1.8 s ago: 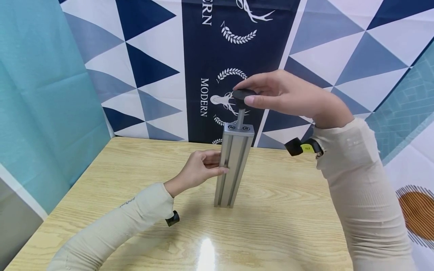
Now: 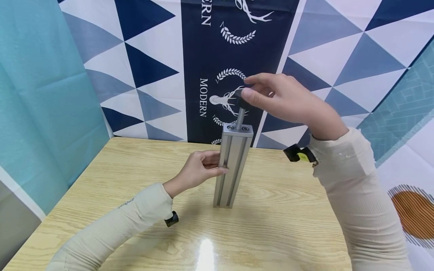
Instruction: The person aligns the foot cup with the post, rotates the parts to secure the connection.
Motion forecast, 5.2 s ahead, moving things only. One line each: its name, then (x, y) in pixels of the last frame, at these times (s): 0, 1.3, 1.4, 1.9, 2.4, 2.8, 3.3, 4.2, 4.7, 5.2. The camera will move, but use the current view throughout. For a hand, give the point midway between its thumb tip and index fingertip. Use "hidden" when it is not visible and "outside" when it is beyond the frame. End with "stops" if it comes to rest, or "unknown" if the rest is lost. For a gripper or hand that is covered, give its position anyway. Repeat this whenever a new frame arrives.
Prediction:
right hand: (249, 89) (247, 91) (245, 90) (249, 98) (248, 95) (248, 96) (251, 98) (252, 99) (251, 96) (245, 96)

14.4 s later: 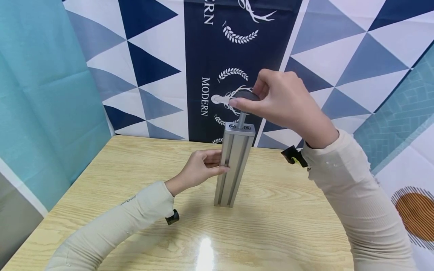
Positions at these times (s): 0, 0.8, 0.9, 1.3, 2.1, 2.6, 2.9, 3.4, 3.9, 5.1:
right hand: (252, 101) (246, 95) (246, 96) (249, 100) (251, 96) (253, 101) stops

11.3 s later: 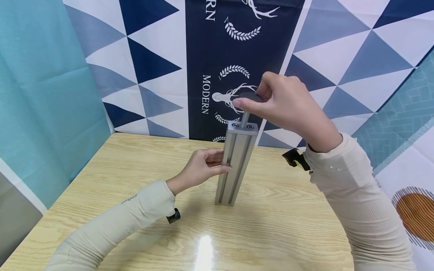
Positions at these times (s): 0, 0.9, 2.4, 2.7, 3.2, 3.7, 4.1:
right hand: (255, 102) (254, 102) (257, 102) (252, 92) (253, 103) (254, 95) (253, 100)

